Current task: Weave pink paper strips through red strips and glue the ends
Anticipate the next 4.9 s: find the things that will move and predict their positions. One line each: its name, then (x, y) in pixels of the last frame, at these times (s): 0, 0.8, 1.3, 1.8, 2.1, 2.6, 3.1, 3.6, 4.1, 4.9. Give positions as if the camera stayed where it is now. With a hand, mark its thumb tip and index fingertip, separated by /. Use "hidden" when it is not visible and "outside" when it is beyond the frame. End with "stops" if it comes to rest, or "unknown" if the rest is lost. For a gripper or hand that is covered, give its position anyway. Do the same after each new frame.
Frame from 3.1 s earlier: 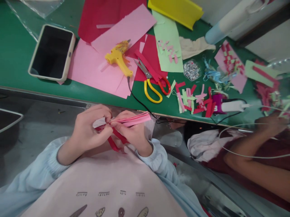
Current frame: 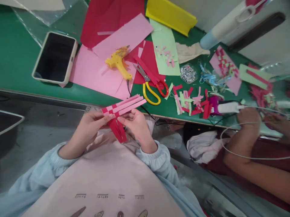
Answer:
right hand: (117, 117)/(121, 114) (115, 118)/(121, 114) (114, 119)/(118, 113) (113, 122)/(115, 115) (113, 117)/(113, 114) (114, 119)/(115, 125) (118, 113)/(119, 118) (119, 110)/(121, 116) (113, 114)/(118, 120) (113, 114)/(118, 122)

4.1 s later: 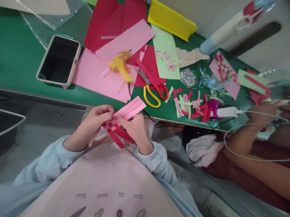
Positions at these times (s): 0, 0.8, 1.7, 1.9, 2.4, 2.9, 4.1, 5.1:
pink and red woven paper strips: (121, 120) (121, 121) (123, 132) (123, 133) (123, 132) (122, 131) (116, 102) (111, 86)
left hand: (112, 118)/(112, 116) (112, 119)/(111, 118) (105, 125)/(106, 128) (104, 127)/(104, 130) (104, 130)/(103, 135) (106, 130)/(106, 134) (111, 97)/(109, 100) (104, 80)/(111, 74)
right hand: (114, 116)/(119, 122) (114, 116)/(118, 123) (125, 138)/(118, 145) (123, 138)/(118, 144) (127, 136)/(118, 139) (128, 133)/(120, 133) (121, 110)/(121, 113) (123, 74)/(125, 73)

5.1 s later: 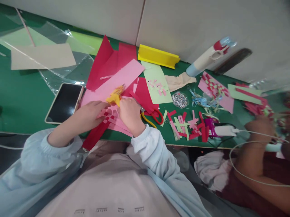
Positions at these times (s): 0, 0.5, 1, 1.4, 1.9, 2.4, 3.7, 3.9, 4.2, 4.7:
pink and red woven paper strips: (110, 119) (109, 123) (113, 123) (116, 122) stops
yellow hot glue gun: (116, 96) (130, 91) (149, 113) (139, 114) (135, 114) (133, 108) (133, 114) stops
left hand: (103, 115)/(109, 108) (101, 126)/(103, 125) (107, 131)/(109, 130) (109, 129)/(111, 124) (109, 129)/(111, 125) (109, 128)/(109, 125) (113, 128)/(110, 124) stops
right hand: (120, 107)/(121, 105) (136, 101)/(137, 101) (150, 122)/(151, 121) (141, 122)/(139, 126) (138, 121)/(137, 128) (138, 115)/(136, 126) (137, 119)/(137, 127) (138, 121)/(139, 129) (138, 121)/(138, 128) (138, 121)/(140, 131)

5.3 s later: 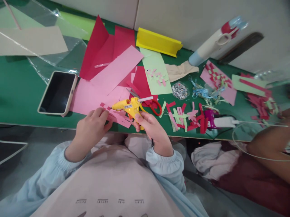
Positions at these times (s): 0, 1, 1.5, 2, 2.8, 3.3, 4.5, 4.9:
pink and red woven paper strips: (113, 115) (112, 114) (111, 114) (108, 113) stops
yellow hot glue gun: (130, 105) (124, 94) (132, 106) (123, 115) (122, 117) (121, 115) (119, 113) (118, 113)
left hand: (110, 119)/(107, 114) (111, 117)/(106, 113) (103, 110)/(100, 112) (104, 110)/(99, 116) (104, 110)/(101, 113) (104, 111)/(102, 112) stops
right hand: (135, 113)/(137, 125) (132, 104)/(129, 113) (140, 112)/(134, 122) (127, 121)/(128, 132) (125, 124)/(127, 133) (124, 122)/(127, 132) (123, 119)/(125, 129) (123, 119)/(127, 130)

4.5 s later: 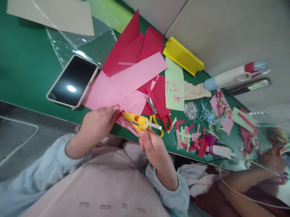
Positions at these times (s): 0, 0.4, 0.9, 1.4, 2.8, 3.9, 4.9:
yellow hot glue gun: (137, 121) (136, 122) (137, 121) (135, 121) (161, 120) (153, 124) (164, 124)
right hand: (141, 131)/(138, 140) (142, 131)/(140, 141) (142, 129)/(141, 141) (141, 129)/(139, 139) (173, 126)/(159, 139) (162, 134)/(158, 149) (177, 129)/(159, 141)

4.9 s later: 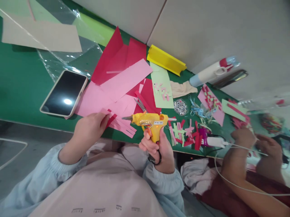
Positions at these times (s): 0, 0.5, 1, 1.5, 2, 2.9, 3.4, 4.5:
yellow hot glue gun: (151, 122) (148, 123) (140, 127) (127, 124) (127, 123) (125, 123) stops
right hand: (162, 125)/(148, 138) (160, 125)/(149, 141) (146, 132)/(141, 142) (132, 131)/(134, 143) (133, 130)/(131, 139) (131, 128)/(134, 138) (131, 128)/(134, 138) (131, 130)/(133, 140)

